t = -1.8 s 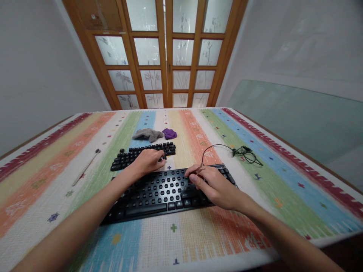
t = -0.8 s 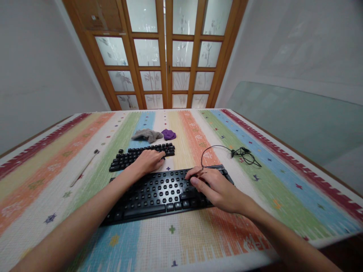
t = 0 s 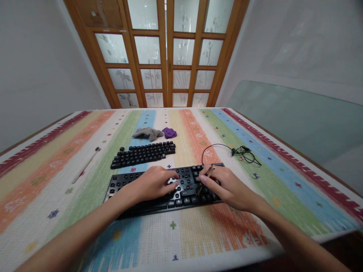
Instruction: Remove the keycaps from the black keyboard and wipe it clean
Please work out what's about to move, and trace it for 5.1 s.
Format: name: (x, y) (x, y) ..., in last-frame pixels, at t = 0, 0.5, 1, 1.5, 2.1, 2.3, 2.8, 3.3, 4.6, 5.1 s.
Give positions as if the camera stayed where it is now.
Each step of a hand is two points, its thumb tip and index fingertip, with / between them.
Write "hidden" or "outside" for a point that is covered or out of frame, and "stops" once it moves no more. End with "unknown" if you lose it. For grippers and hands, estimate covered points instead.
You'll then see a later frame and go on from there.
wire keycap puller: (206, 175) (196, 187) (195, 190) (192, 193) (191, 194) (192, 194) (196, 188) (178, 162) (170, 162) (167, 162)
long black Shift keycap: (189, 193) (189, 193) (190, 189) (189, 193) (189, 192) (188, 192) (184, 182) (172, 158) (163, 156) (161, 156)
left hand: (176, 183)/(178, 181) (184, 198)/(180, 196) (186, 195)/(180, 195) (187, 197)/(181, 196) (185, 196)/(180, 196) (185, 196)/(182, 194) (183, 186)/(178, 182) (142, 168)/(141, 163) (116, 167)/(117, 164) (117, 168)/(118, 165)
right hand: (201, 177)/(202, 184) (197, 188)/(197, 194) (194, 195)/(198, 194) (193, 195)/(197, 191) (195, 194)/(196, 190) (197, 193)/(196, 190) (191, 185)/(188, 179) (183, 160)/(180, 160) (170, 158)/(167, 158) (166, 158)/(167, 158)

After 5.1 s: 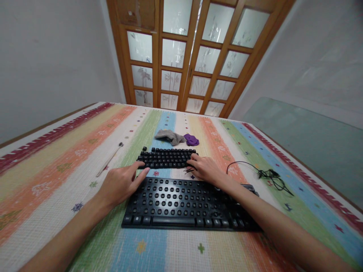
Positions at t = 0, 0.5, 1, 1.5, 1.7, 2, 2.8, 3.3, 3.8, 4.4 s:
wire keycap puller: (189, 171) (189, 170) (189, 171) hidden hidden hidden (217, 155) (192, 184) (137, 219) (132, 253)
long black Shift keycap: (188, 165) (188, 165) (188, 165) hidden hidden hidden (195, 168) stops
small black keycap: (128, 220) (128, 220) (128, 220) (128, 220) (128, 220) (128, 220) (128, 220) (128, 220) (128, 221) (127, 235)
left hand: (147, 170)/(144, 166) (147, 170)/(144, 166) (147, 170)/(143, 166) (147, 170)/(143, 167) (146, 170)/(143, 166) (146, 170)/(143, 166) (138, 172)/(131, 179) (125, 212)/(128, 209) (127, 226)/(130, 222) (123, 239)/(130, 236)
right hand: (190, 167)/(189, 166) (189, 167)/(189, 166) (188, 168)/(190, 166) (186, 159)/(183, 157) (186, 159)/(183, 157) (187, 158)/(182, 154) (211, 147)/(208, 158) (175, 189)/(186, 203) (140, 219)/(140, 217) (131, 248)/(136, 231)

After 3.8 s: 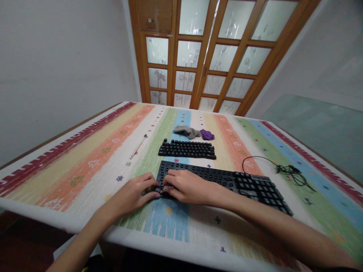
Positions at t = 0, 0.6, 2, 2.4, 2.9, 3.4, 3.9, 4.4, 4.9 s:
wire keycap puller: (166, 189) (162, 213) (161, 217) (157, 218) (158, 220) (158, 218) (176, 172) (187, 168) (186, 170)
small black keycap: (158, 190) (157, 200) (156, 201) hidden hidden hidden (156, 162) (159, 157) (160, 157)
left hand: (158, 193)/(159, 191) (157, 201)/(161, 200) (153, 206)/(161, 198) (151, 204)/(162, 197) (148, 205)/(161, 197) (147, 204)/(160, 196) (153, 164)/(153, 164) (158, 159)/(158, 159) (159, 158)/(158, 160)
right hand: (168, 189)/(167, 189) (162, 208)/(164, 199) (160, 206)/(163, 203) (155, 208)/(159, 202) (155, 213)/(159, 205) (156, 210)/(159, 204) (171, 176)/(174, 173) (185, 173)/(183, 177) (180, 175)/(181, 182)

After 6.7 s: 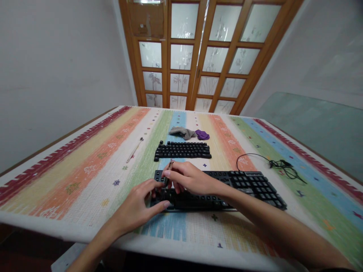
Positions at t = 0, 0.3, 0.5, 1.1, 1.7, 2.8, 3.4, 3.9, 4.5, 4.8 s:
wire keycap puller: (169, 171) (186, 160) (193, 157) (190, 185) (169, 198) (186, 166) (194, 159) (201, 162) (202, 170) (203, 174)
small black keycap: (165, 182) (174, 173) (180, 169) (162, 159) (161, 156) hidden hidden hidden hidden (167, 158)
small black keycap: (171, 204) (171, 204) (171, 204) (171, 204) hidden (176, 190) (179, 175) (187, 171) (181, 170) (183, 179)
left hand: (168, 202)/(166, 191) (172, 191)/(171, 183) (176, 188)/(175, 181) (166, 162)/(163, 160) (163, 158)/(163, 156) (163, 160)/(163, 158) (171, 166)/(172, 158) (178, 182)/(179, 173) (182, 175)/(179, 169) (185, 185)/(182, 179)
right hand: (164, 174)/(167, 181) (178, 166)/(174, 170) (186, 163)/(179, 165) (184, 193)/(182, 200) (166, 206)/(168, 209) (181, 166)/(184, 175) (189, 163)/(190, 173) (194, 167)/(186, 170) (194, 173)/(186, 170) (195, 178)/(186, 177)

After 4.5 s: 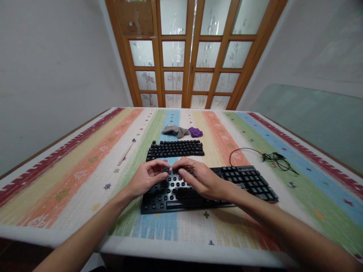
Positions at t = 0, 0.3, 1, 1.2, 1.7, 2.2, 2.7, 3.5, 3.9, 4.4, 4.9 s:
wire keycap puller: (188, 169) (189, 173) (189, 181) (188, 182) (193, 179) (201, 177) (201, 178) (201, 179) (210, 176) (210, 181) (210, 180)
small black keycap: (170, 170) (172, 179) (173, 184) (172, 183) (161, 159) (160, 160) (159, 160) (159, 159) (158, 163) (159, 165) (161, 162)
left hand: (170, 175)/(169, 169) (173, 185)/(172, 179) (174, 186)/(178, 179) (174, 188)/(178, 179) (165, 162)/(167, 157) (161, 161)/(164, 161) (160, 161)/(162, 160) (159, 160)/(161, 159) (157, 161)/(159, 158) (156, 163)/(159, 166) (160, 163)/(162, 165)
right hand: (181, 173)/(173, 171) (182, 178)/(173, 177) (182, 186)/(174, 186) (182, 186)/(174, 189) (187, 186)/(180, 187) (194, 183)/(187, 184) (194, 184)/(188, 186) (194, 186)/(187, 187) (203, 179)/(206, 188) (204, 184)/(207, 193) (204, 183)/(207, 191)

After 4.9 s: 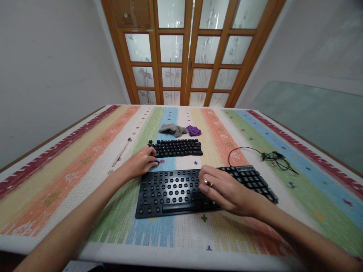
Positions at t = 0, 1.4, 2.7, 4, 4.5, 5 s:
wire keycap puller: (208, 184) (209, 183) (208, 185) (198, 214) stops
left hand: (157, 163)/(159, 165) (157, 164)/(158, 164) (157, 163)/(159, 161) (172, 212)/(172, 207) (170, 210)/(175, 201) (170, 210)/(174, 203)
right hand: (202, 187)/(205, 195) (202, 187)/(206, 195) (203, 187)/(206, 196) (197, 214)/(198, 205) (194, 217)/(194, 201) (194, 220)/(193, 202)

